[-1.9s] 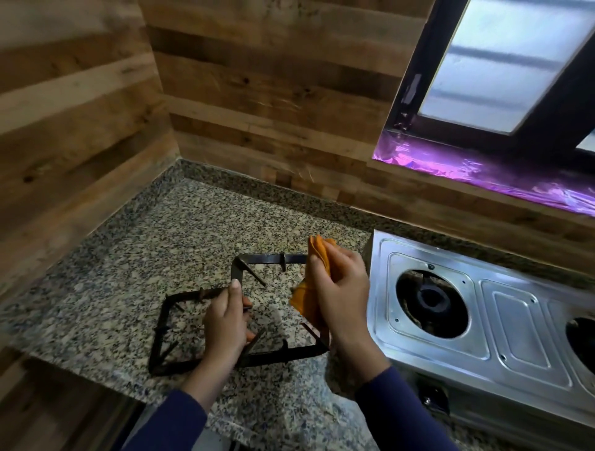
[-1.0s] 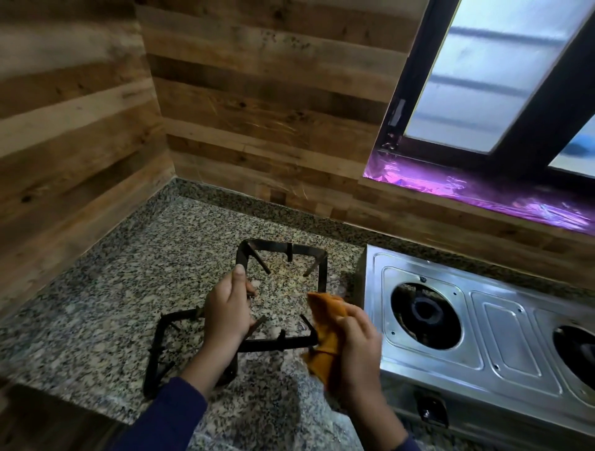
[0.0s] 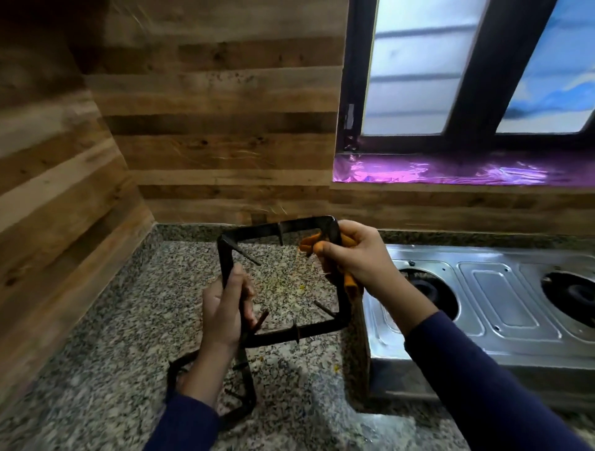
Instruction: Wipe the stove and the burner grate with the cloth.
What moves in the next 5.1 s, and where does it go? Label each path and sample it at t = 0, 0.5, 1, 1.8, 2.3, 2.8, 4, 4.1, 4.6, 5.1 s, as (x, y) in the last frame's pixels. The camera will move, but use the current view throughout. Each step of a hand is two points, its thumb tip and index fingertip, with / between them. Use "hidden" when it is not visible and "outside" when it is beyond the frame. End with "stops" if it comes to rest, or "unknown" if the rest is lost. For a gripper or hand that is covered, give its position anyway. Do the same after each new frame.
black square burner grate: (284, 281) (288, 272) (335, 287) outside outside outside outside outside outside (581, 301)
orange cloth: (335, 259) (292, 292) (353, 357) outside outside outside outside stops
left hand: (233, 260)/(252, 286) (240, 267)/(260, 280) (286, 279)/(312, 298) outside outside outside (572, 270)/(569, 263) (569, 266)/(568, 263) (556, 262)/(560, 260) (543, 269)/(543, 268)
right hand: (313, 248)/(320, 241) (284, 318)/(285, 284) (355, 343)/(355, 321) outside outside outside outside outside outside outside

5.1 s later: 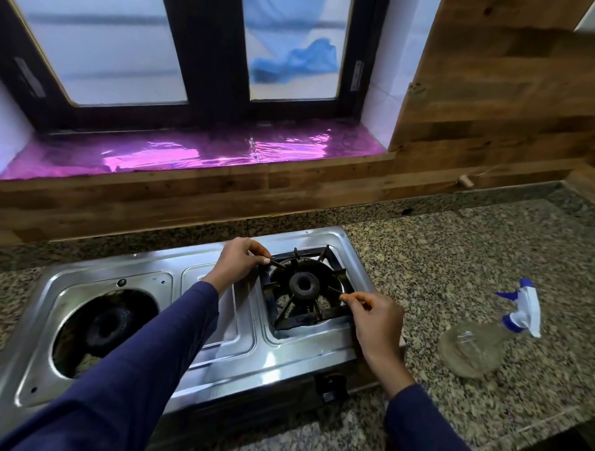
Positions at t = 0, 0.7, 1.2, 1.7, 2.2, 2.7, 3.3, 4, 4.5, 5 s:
orange cloth: outside outside (407, 424) outside (394, 428) outside outside outside outside outside
left hand: (268, 261)/(269, 260) (268, 265)/(268, 257) (269, 327)/(276, 313) (171, 384)/(181, 367) outside outside outside outside outside outside
right hand: (343, 295)/(346, 296) (360, 299)/(361, 295) (391, 425)/(420, 407) (330, 388)/(346, 369) (377, 447)/(392, 447) outside outside outside outside outside

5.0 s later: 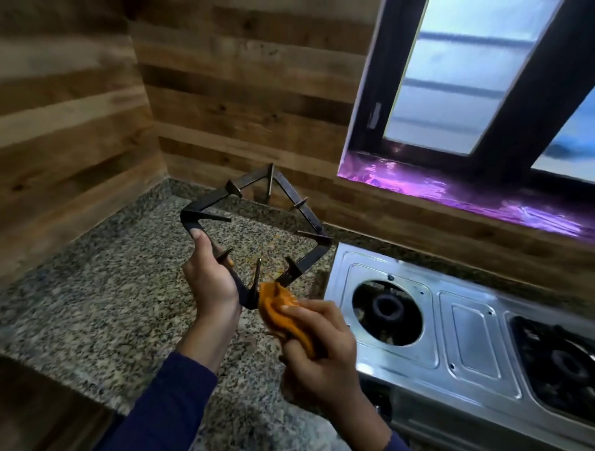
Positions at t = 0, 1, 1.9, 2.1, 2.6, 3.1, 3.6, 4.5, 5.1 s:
black square burner grate: (256, 235) (307, 251) (330, 273) (344, 290) (336, 262) (396, 257) (400, 265) (441, 285) (440, 355)
orange cloth: (285, 316) (420, 257) (356, 300) (375, 230) (403, 340) (460, 273) (553, 296) (523, 337) outside
left hand: (195, 229)/(220, 254) (255, 221)/(275, 256) (301, 249)/(301, 284) (326, 247)/(308, 287) (302, 234)/(311, 272) (316, 237)/(331, 236) (358, 233)/(375, 272) (404, 262)/(426, 293) (414, 316)/(430, 350)
right hand: (295, 332)/(289, 302) (425, 265)/(423, 236) (363, 288)/(366, 255) (377, 253)/(382, 209) (409, 321)/(418, 309) (427, 274)/(466, 248) (576, 278)/(572, 275) (524, 369)/(521, 337) outside

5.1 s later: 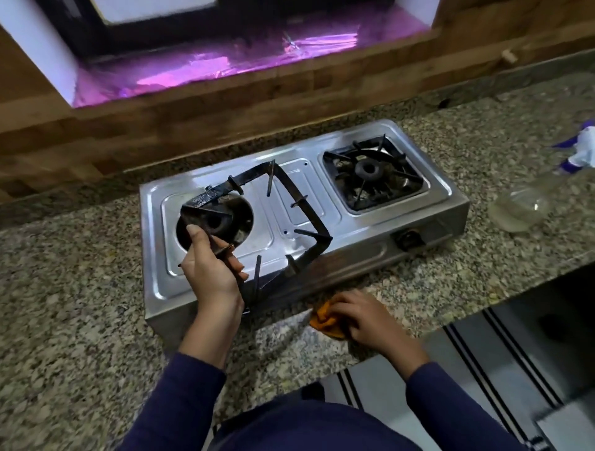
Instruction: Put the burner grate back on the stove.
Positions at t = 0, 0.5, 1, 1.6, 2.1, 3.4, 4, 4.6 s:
black square burner grate: (257, 234) (236, 242) (207, 247) (213, 221) (219, 212) (215, 224) stops
orange cloth: (329, 319) (322, 313) (322, 313) (322, 313) (322, 313) (322, 313) (325, 312) (129, 281)
left hand: (190, 224)/(223, 244) (160, 230)/(196, 251) (121, 240)/(156, 256) (182, 253)/(163, 229) (169, 224)/(163, 213) (178, 203)/(178, 197) (181, 242)/(186, 243) (103, 238)/(119, 233)
right hand: (347, 326)/(329, 316) (310, 247)/(306, 240) (238, 220)/(227, 209) (246, 198)/(241, 197) (246, 213)/(252, 218) (210, 246)/(217, 255) (324, 332)/(337, 310) (131, 294)/(138, 276)

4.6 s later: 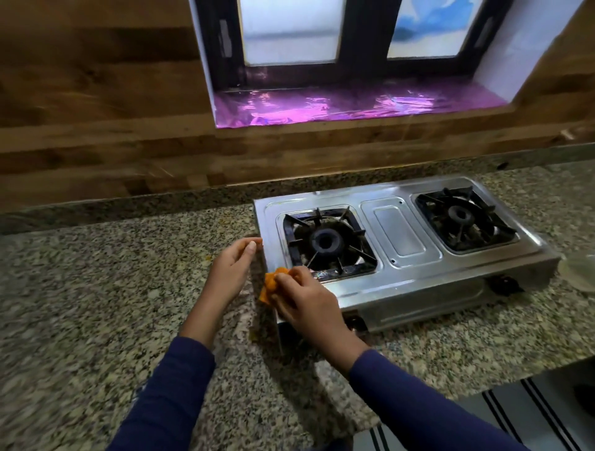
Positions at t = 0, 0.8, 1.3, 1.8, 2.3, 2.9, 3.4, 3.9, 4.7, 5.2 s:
orange cloth: (274, 285) (373, 279) (372, 207) (390, 224) (356, 195) (290, 206) (409, 258) (408, 266) (386, 278) (425, 273)
left hand: (253, 243)/(264, 241) (312, 247)/(315, 242) (367, 264)/(365, 242) (365, 273)/(364, 250) (367, 266)/(368, 242) (365, 267)/(366, 243) (369, 266)/(368, 242) (333, 265)/(332, 246) (326, 271)/(320, 255) (367, 247)/(353, 234)
right hand: (273, 298)/(277, 282) (386, 292)/(377, 275) (367, 220)/(361, 209) (389, 238)/(377, 234) (359, 199)/(346, 188) (297, 206)/(280, 202) (419, 269)/(393, 254) (410, 269)/(391, 263) (382, 293)/(383, 281) (417, 282)/(414, 276)

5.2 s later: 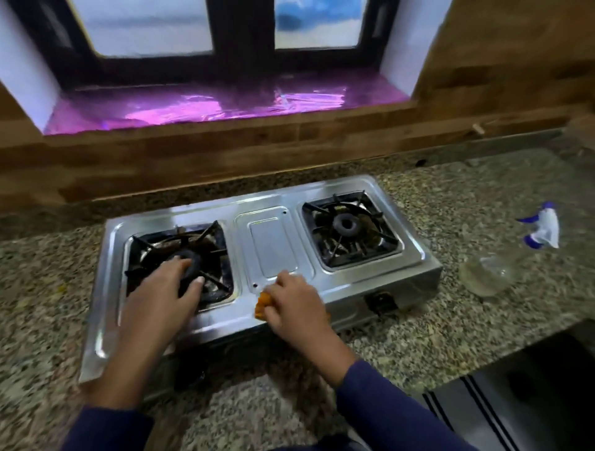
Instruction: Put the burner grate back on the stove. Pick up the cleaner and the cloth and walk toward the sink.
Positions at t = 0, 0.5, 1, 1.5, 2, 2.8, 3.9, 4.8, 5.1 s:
orange cloth: (265, 304) (278, 220) (313, 277) (417, 245) (442, 235) (509, 316) (497, 315) (530, 320) (548, 340)
left hand: (200, 278)/(191, 260) (271, 236)/(270, 223) (304, 241)/(300, 228) (336, 252)/(331, 230) (402, 249)/(399, 234) (481, 312)/(463, 301) (491, 309)/(481, 287) (543, 317)/(513, 269) (538, 324)/(525, 323)
right hand: (267, 312)/(270, 303) (283, 214)/(286, 211) (319, 294)/(320, 278) (421, 250)/(419, 238) (445, 229)/(439, 220) (527, 294)/(526, 291) (524, 313)/(524, 307) (523, 298)/(515, 286) (536, 300)/(546, 291)

